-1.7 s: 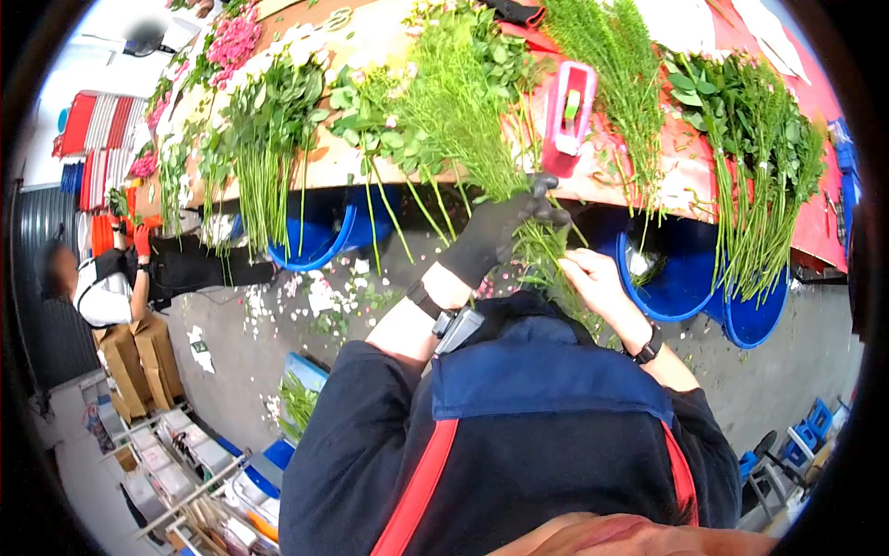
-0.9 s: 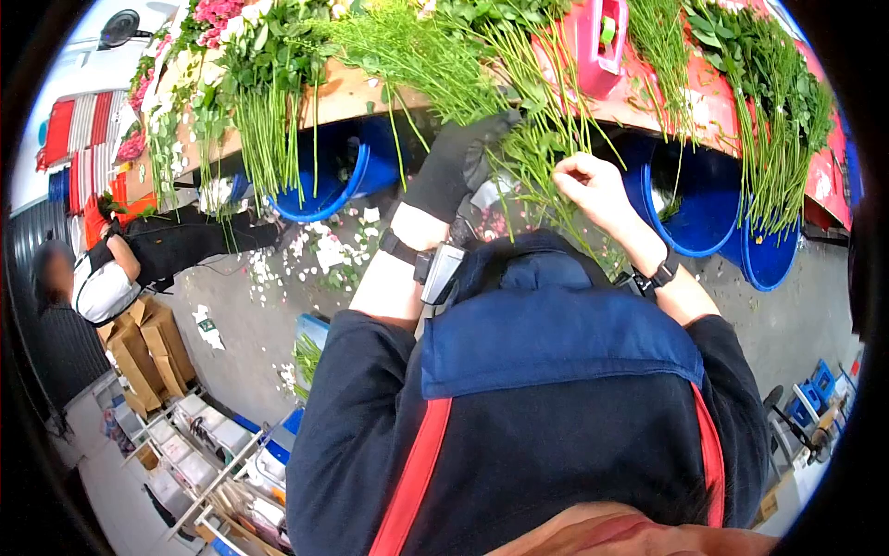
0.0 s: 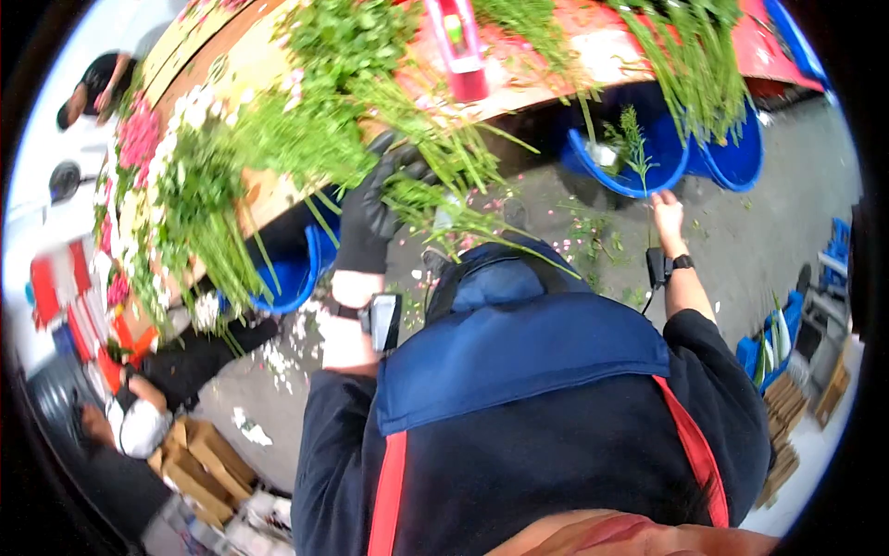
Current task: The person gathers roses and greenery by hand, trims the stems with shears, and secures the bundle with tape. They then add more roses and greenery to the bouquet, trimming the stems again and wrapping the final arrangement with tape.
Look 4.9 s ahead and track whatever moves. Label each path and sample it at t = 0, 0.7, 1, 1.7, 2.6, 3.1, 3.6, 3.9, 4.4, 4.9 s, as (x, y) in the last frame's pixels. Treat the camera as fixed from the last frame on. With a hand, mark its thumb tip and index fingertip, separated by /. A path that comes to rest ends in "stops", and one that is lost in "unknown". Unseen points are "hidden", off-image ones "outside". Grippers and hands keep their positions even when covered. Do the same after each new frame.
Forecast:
bouquet of roses and greenery: (340, 160) (271, 189) (236, 198) (238, 203) (267, 222) (270, 228) (250, 241) (248, 254) (233, 268) (243, 273)
left hand: (384, 162)/(394, 146) (317, 192)/(333, 171) (262, 208)/(285, 192) (264, 226)/(279, 220) (299, 246)/(315, 237) (301, 254)/(316, 243) (281, 268)/(298, 251) (291, 273)/(298, 255) (295, 276)/(303, 266) (272, 287)/(281, 266)
right hand: (655, 192)/(657, 191) (423, 106)/(436, 100) (403, 123)/(408, 118) (325, 251)/(326, 241) (328, 232)/(353, 196) (373, 149)/(373, 122) (334, 306)/(326, 279) (318, 284)/(310, 275) (240, 309)/(237, 303) (329, 324)/(313, 322)

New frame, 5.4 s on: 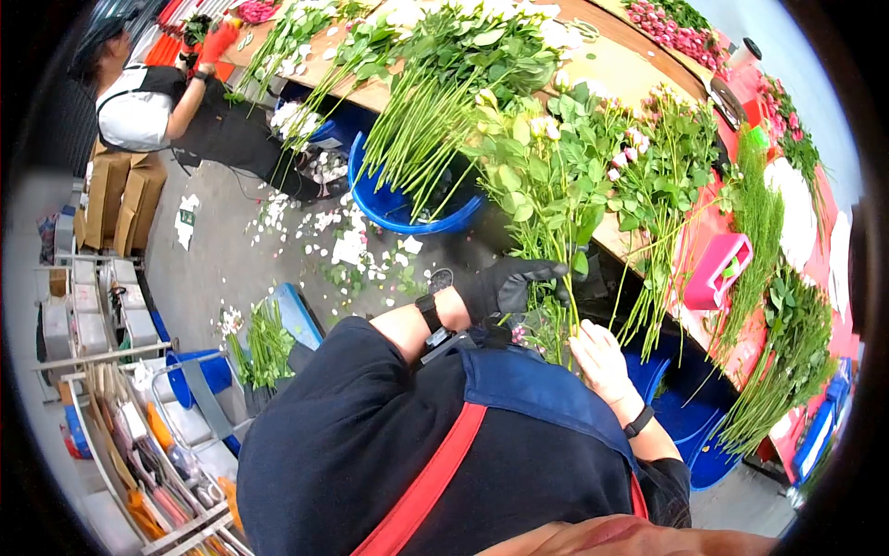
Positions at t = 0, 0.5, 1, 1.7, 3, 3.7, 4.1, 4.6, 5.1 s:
bouquet of roses and greenery: (545, 202) (525, 196) (481, 155) (425, 149) (487, 121) (430, 127) (408, 122) (378, 113) (324, 118)
left hand: (552, 275)/(571, 275) (522, 275)/(547, 257) (468, 241)/(496, 227) (448, 230)/(475, 212) (491, 163)/(511, 180) (444, 191)/(459, 172) (418, 166)/(436, 166) (375, 144)/(396, 150) (332, 135)/(335, 149)
right hand: (581, 359)/(572, 340) (550, 365)/(543, 343) (479, 270)/(483, 267) (444, 249)/(456, 261) (528, 233)/(534, 230) (535, 205)/(554, 199) (512, 209)/(527, 201) (390, 214)/(402, 198) (441, 99)/(449, 116)

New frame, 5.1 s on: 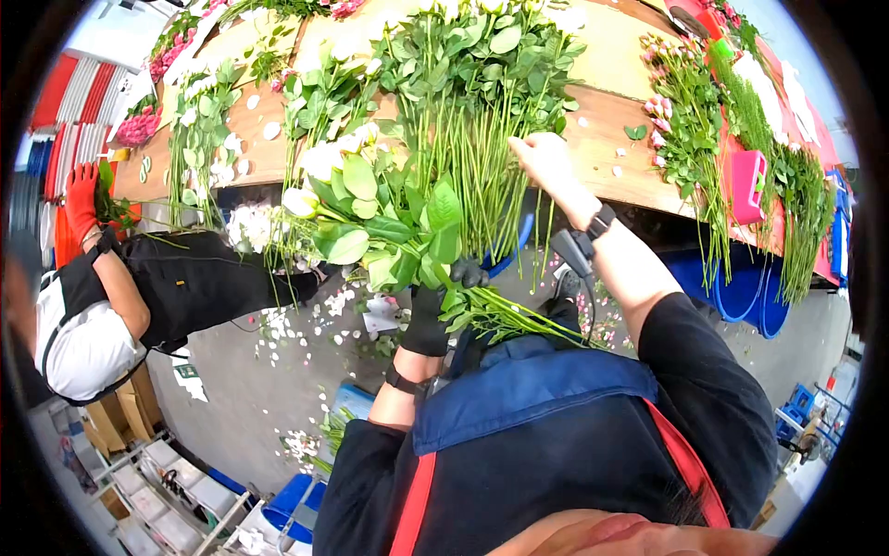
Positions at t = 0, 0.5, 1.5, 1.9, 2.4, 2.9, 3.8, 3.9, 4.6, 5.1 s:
bouquet of roses and greenery: (400, 236) (337, 233) (711, 262) (714, 241) (668, 220) (676, 240) (788, 302) (798, 311) (823, 252) (815, 239)
left hand: (433, 256)/(451, 273) (394, 248)/(428, 271) (629, 279)/(628, 244) (632, 249)/(635, 232) (609, 238)/(620, 228) (619, 243)/(629, 235) (703, 276)/(708, 265) (718, 287)/(722, 274) (771, 269)/(785, 264) (761, 242)/(759, 232)
right hand: (511, 140)/(522, 156) (509, 117)/(519, 120) (670, 281)/(664, 275) (674, 287)/(669, 287) (751, 282)/(742, 269) (710, 303)/(705, 299) (714, 328)/(716, 313) (717, 333)/(725, 305) (770, 290)/(774, 277) (766, 209)/(764, 212)

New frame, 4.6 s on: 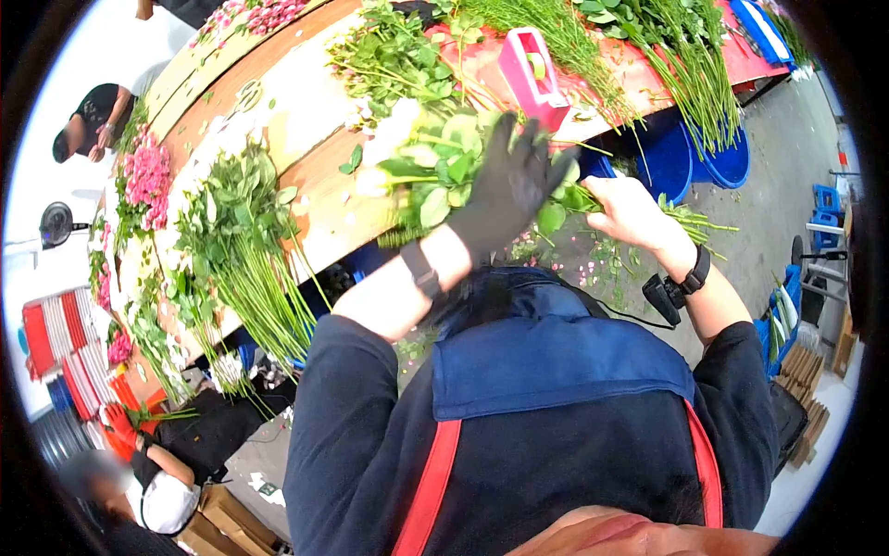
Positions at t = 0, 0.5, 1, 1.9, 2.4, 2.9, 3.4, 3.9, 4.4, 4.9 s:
bouquet of roses and greenery: (486, 178) (529, 151) (562, 169) (536, 142) (566, 153) (583, 70) (710, 46) (702, 30) stops
bouquet of roses and greenery: hidden hidden hidden hidden hidden hidden hidden (586, 28) (663, 12) (634, 20)
left hand: (547, 202)/(570, 174) (559, 148)/(554, 135) (618, 161)/(594, 142) (579, 139)/(553, 130) (616, 150)/(601, 139) (656, 77)/(649, 60) (652, 61)/(644, 50) (618, 65)/(611, 47) (644, 66)/(629, 48) (624, 60)/(622, 63)
right hand: (595, 212)/(591, 189) (553, 94)/(560, 97) (609, 119)/(598, 111) (618, 108)/(597, 116) (604, 138)/(598, 131) (715, 106)/(719, 78) (722, 60)/(730, 54) (617, 66)/(619, 74) (687, 60)/(681, 55) (652, 64)/(649, 71)

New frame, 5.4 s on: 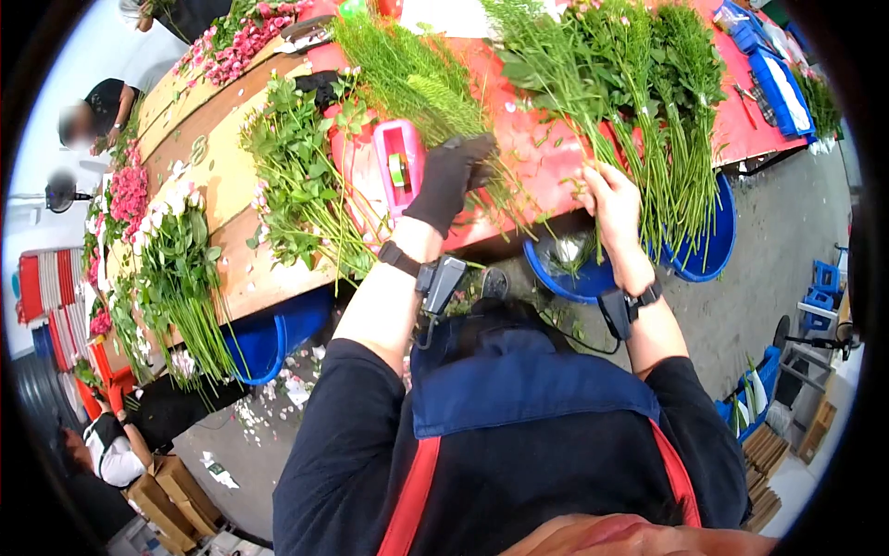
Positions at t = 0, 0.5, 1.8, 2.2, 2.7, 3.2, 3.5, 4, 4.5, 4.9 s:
bouquet of roses and greenery: (569, 97) (672, 138) (225, 317) (209, 326) (219, 294) (209, 305) (214, 306) (213, 323) (214, 315) (217, 312)
left hand: (486, 140)/(487, 140) (534, 136)/(538, 136) (254, 315)/(262, 300) (233, 328)/(238, 316) (218, 312)/(233, 292) (230, 327)/(234, 308) (240, 336)/(243, 319) (226, 325)/(242, 314) (236, 322)/(249, 305) (240, 319)/(252, 304)
right hand: (586, 172)/(580, 166) (674, 212)/(669, 203) (322, 263)/(335, 242) (326, 189)/(333, 178) (292, 320)/(291, 311) (267, 331)/(263, 323) (257, 332)/(255, 323) (281, 300)/(287, 290) (311, 258)/(319, 253) (300, 211)/(305, 202)

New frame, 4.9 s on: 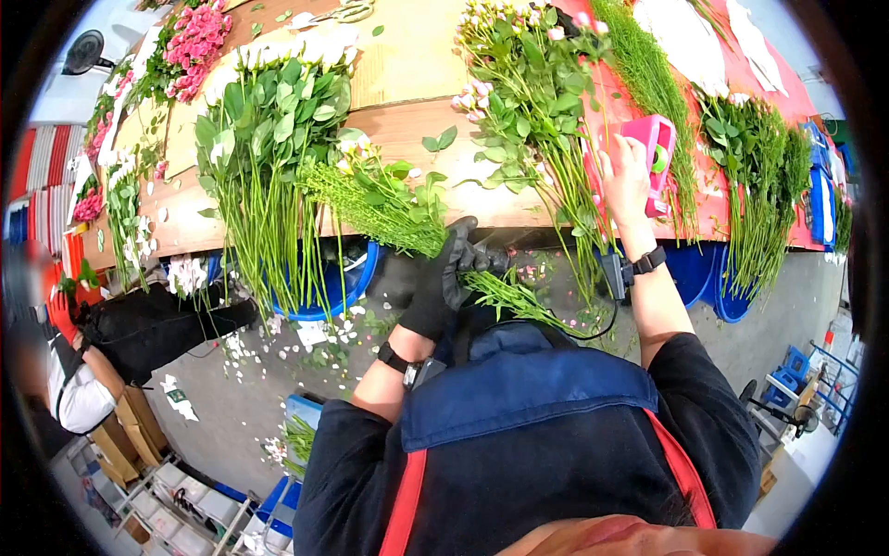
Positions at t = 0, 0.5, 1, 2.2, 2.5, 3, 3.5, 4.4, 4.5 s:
bouquet of roses and greenery: (403, 220) (417, 192) (369, 179) (245, 276) (216, 317) (204, 332) (201, 323) (214, 274) (213, 276)
left hand: (469, 242)/(477, 225) (483, 214)/(498, 201) (448, 204)/(462, 172) (291, 320)/(287, 303) (249, 328)/(258, 312) (236, 340)/(242, 326) (236, 335)/(244, 320) (254, 319)/(257, 305) (252, 326)/(254, 313)
right hand: (603, 150)/(610, 145) (570, 164)/(577, 161) (560, 202)/(563, 199) (149, 267)/(146, 266) (306, 276)/(312, 267) (259, 199)/(275, 201) (295, 190)/(304, 185) (293, 332)/(290, 329) (287, 328)/(285, 330)

